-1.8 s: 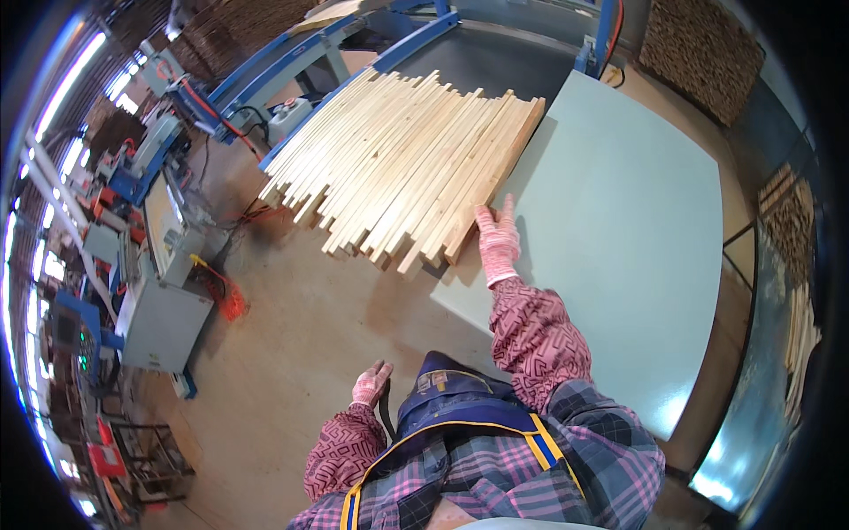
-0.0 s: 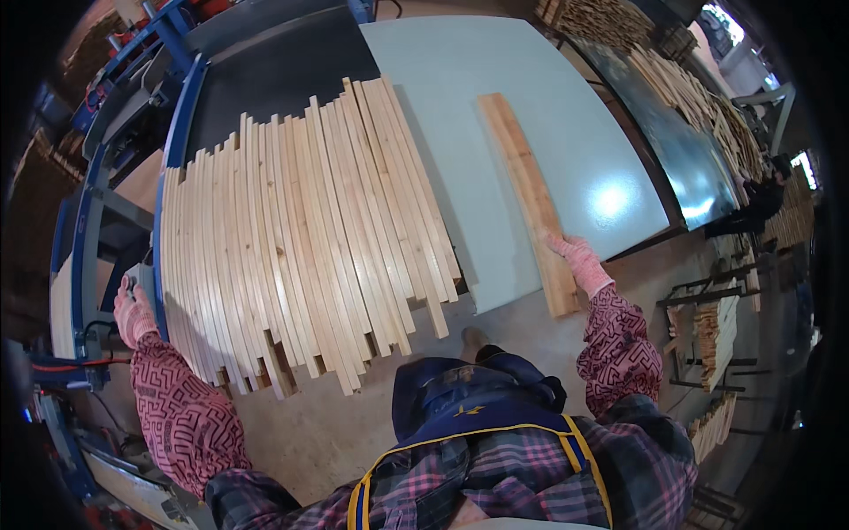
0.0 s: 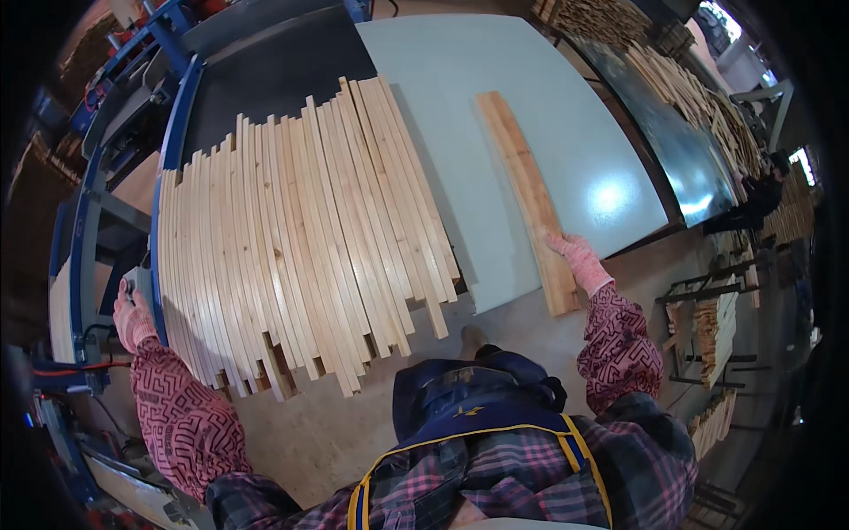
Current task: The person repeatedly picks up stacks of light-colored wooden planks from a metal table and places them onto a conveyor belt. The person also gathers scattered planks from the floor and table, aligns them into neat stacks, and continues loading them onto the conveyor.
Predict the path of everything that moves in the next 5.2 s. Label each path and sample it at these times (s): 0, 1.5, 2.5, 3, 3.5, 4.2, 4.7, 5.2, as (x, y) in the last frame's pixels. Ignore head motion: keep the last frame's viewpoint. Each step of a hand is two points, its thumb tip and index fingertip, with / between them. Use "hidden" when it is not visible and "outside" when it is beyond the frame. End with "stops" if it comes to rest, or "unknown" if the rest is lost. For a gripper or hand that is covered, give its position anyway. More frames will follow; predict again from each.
single wooden plank: (532, 197) (565, 210) (571, 128) (541, 112) (593, 58) (561, 55) (551, 44) (558, 39)
left hand: (135, 292)/(120, 283) (554, 251)/(542, 243) (544, 188)/(523, 176) (535, 165)/(503, 155) (578, 94)/(570, 77) (495, 29)/(490, 28) (486, 5)/(485, 5) (530, 7)/(535, 12)
right hand: (549, 236)/(550, 239) (643, 332)/(635, 328) (654, 205)/(648, 209) (610, 164)/(605, 172) (575, 79)/(563, 83) (562, 65)/(558, 71) (549, 56)/(549, 64) (557, 53)/(551, 60)

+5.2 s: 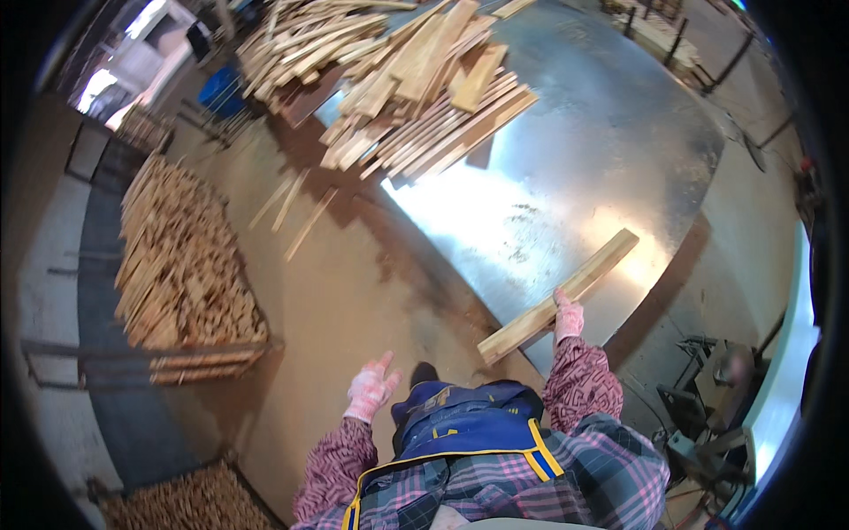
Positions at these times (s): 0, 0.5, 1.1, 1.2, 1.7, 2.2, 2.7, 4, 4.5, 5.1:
single wooden plank: (560, 298) (548, 281) (474, 137) (476, 140) (476, 140) (476, 140) (476, 140) (476, 140) hidden hidden
first bundle of wooden planks: (422, 60) (422, 60) (422, 60) (422, 60) (431, 64) (430, 72) (429, 81) (518, 229) (500, 171) (494, 172)
left hand: (402, 374)/(390, 355) (455, 197)/(465, 202) (404, 161)/(413, 164) (378, 122)/(389, 123) (422, 65)/(411, 56) (422, 67)/(422, 75) (419, 73)/(431, 86) (468, 167)/(470, 177) (469, 183)/(467, 144) (466, 169)/(464, 146)
right hand: (559, 290)/(564, 298) (550, 283)/(561, 301) (472, 156)/(485, 172) (482, 159)/(492, 172) (453, 63)/(465, 75) (445, 69)/(459, 86) (452, 78)/(453, 94) (518, 242)/(549, 265) (484, 190)/(523, 208) (491, 187)/(501, 199)

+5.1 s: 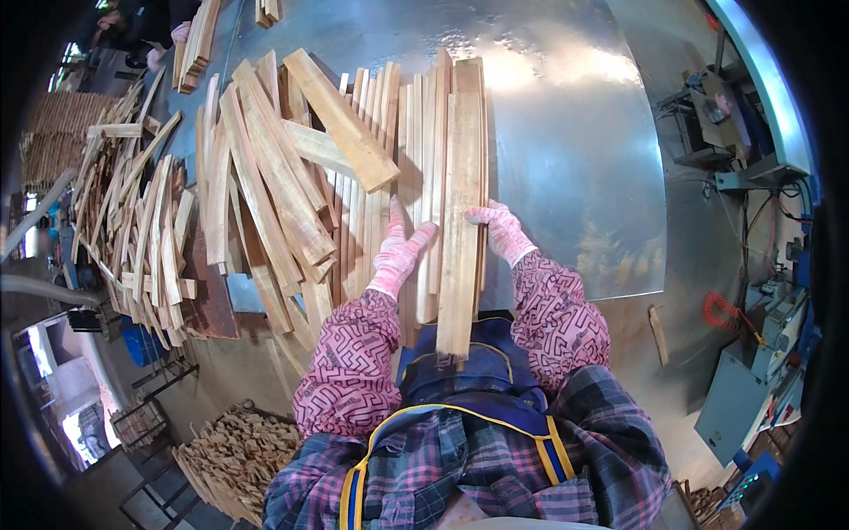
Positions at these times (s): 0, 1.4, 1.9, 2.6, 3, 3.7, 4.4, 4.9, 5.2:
first bundle of wooden planks: (444, 192) (431, 177) stops
second bundle of wooden planks: (279, 172) (267, 181) (264, 193) (245, 206) (242, 207) (509, 179) (547, 205) (520, 178) (493, 177)
left hand: (428, 228)/(390, 201) (246, 220)/(224, 207) (261, 243)/(238, 224) (251, 255)/(269, 238) (298, 295)/(283, 248) (515, 287)/(479, 249) (537, 278)/(510, 241) (524, 272)/(501, 237) (390, 266)/(348, 240)
right hand: (465, 214)/(473, 203) (304, 211)/(320, 184) (308, 230)/(316, 178) (250, 238)/(285, 187) (279, 266)/(293, 195) (509, 235)/(537, 214) (546, 247)/(589, 200) (525, 243)/(562, 196) (514, 226)/(533, 178)

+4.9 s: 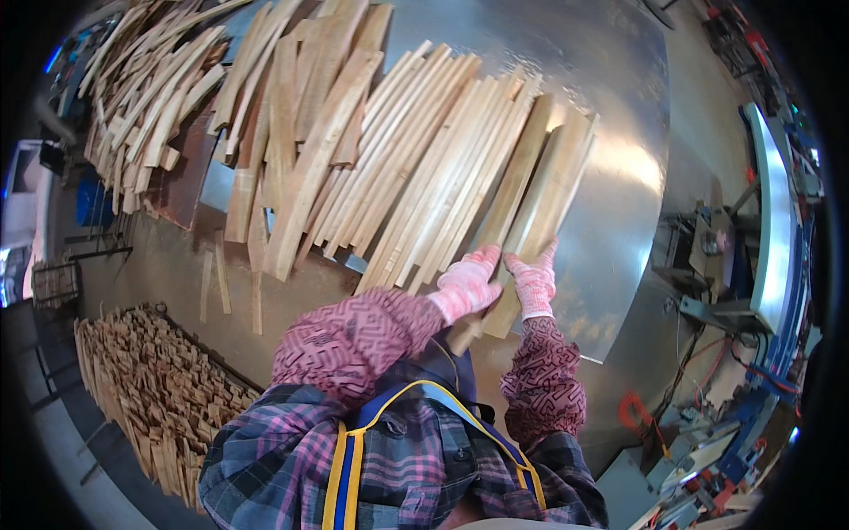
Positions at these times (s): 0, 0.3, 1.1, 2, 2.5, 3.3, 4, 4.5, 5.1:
second bundle of wooden planks: (535, 205) (511, 193) hidden hidden hidden hidden hidden hidden hidden
wide row of aligned planks: hidden hidden (446, 161) (446, 178) (476, 216) (507, 224) (514, 217) stops
thin wooden slat: hidden (526, 182) hidden (583, 233) (571, 232) hidden hidden hidden hidden
third bundle of wooden planks: (255, 69) (255, 69) (255, 69) (255, 69) (255, 69) (255, 69) (263, 72) (250, 101) (231, 131)
left hand: (498, 286)/(491, 247) (385, 221)/(360, 177) (375, 144)/(345, 109) (357, 184)/(327, 155) (389, 237)/(371, 223) (454, 206)/(427, 184) (254, 98)/(238, 78) (237, 134)/(240, 120) (224, 180)/(237, 162)
right hand: (508, 263)/(558, 240) (507, 244)/(543, 212) (414, 191)/(425, 172) (547, 256)/(573, 250) (557, 248)/(570, 242) (589, 301)/(601, 303) (280, 138)/(306, 127) (245, 132)/(268, 129) (233, 156)/(268, 140)

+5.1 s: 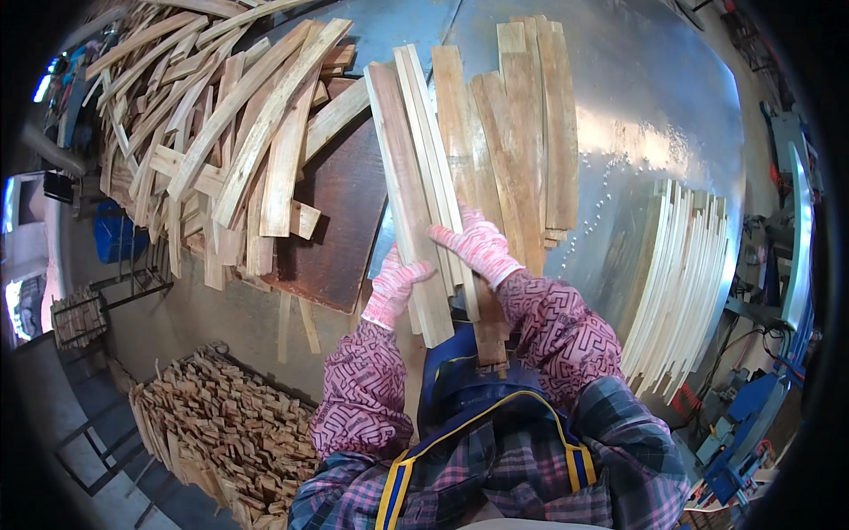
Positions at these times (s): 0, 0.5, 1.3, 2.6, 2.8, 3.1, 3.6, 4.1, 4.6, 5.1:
third bundle of wooden planks: (418, 192) (417, 186) (415, 184) (409, 182) (394, 193) (429, 236) (547, 226) (538, 229) (520, 229) (641, 254)
fourth bundle of wooden planks: (547, 132) (547, 132) (545, 128) (601, 257) (596, 254) (589, 257) (570, 257) (560, 255) (580, 265) (700, 317)
left hand: (429, 266)/(421, 232) (453, 205)/(395, 180) (441, 214)/(392, 170) (419, 203)/(379, 162) (398, 207)/(362, 171) (426, 262)/(395, 209) (534, 290)/(522, 230) (526, 290)/(511, 226) (515, 285)/(488, 223) (640, 291)/(624, 226)
right hand: (434, 231)/(462, 204) (442, 251)/(458, 226) (547, 182)/(554, 184) (560, 331)/(609, 297) (568, 296)/(610, 273) (582, 291)/(614, 261) (558, 299)/(573, 272) (541, 298)/(548, 277) (531, 313)/(578, 271) (652, 343)/(695, 317)

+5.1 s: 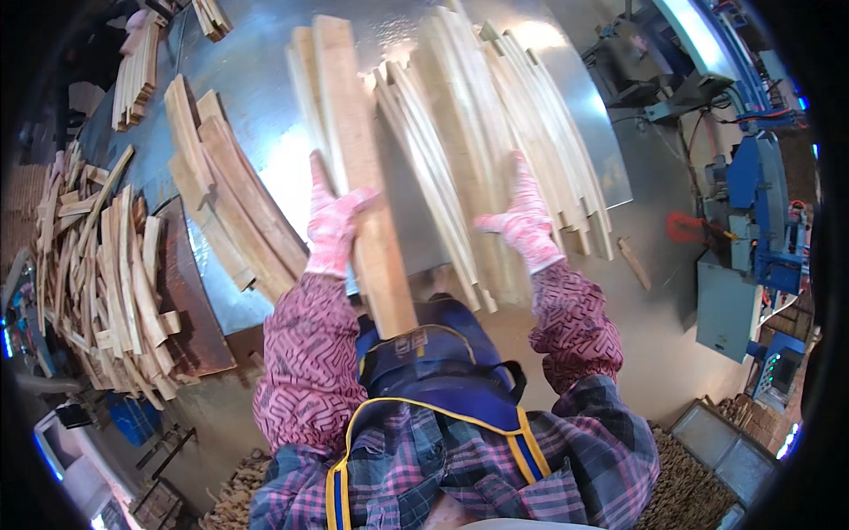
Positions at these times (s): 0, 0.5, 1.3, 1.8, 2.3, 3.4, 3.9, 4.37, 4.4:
wide row of aligned planks: (497, 166) (481, 151) (488, 153) (466, 142) stops
third bundle of wooden planks: (348, 166) (506, 148) hidden hidden hidden hidden hidden hidden hidden
fourth bundle of wooden planks: (480, 152) (551, 135) hidden hidden hidden hidden hidden hidden hidden
small bunch of pale planks: (188, 139) (188, 139) (188, 139) (194, 156) (192, 220) (232, 245) (280, 244) (277, 240) (276, 238)
small bunch of tan planks: (252, 192) (252, 192) (252, 192) (252, 192) (248, 197) (255, 215) (307, 203) (305, 245) (306, 243)
left hand: (371, 196)/(319, 160) (546, 174)/(488, 133) (528, 171)/(493, 148) (225, 171)/(192, 173) (221, 264)/(201, 244) (272, 305)/(243, 298) (321, 286)/(280, 275) stops
right hand: (476, 222)/(518, 153) (561, 178)/(587, 133) (571, 155)/(563, 150) (520, 111)/(529, 96) (272, 237)/(296, 200) (274, 238)/(279, 237) (322, 218)/(331, 213) (350, 288)/(357, 248) (349, 285)/(358, 247)

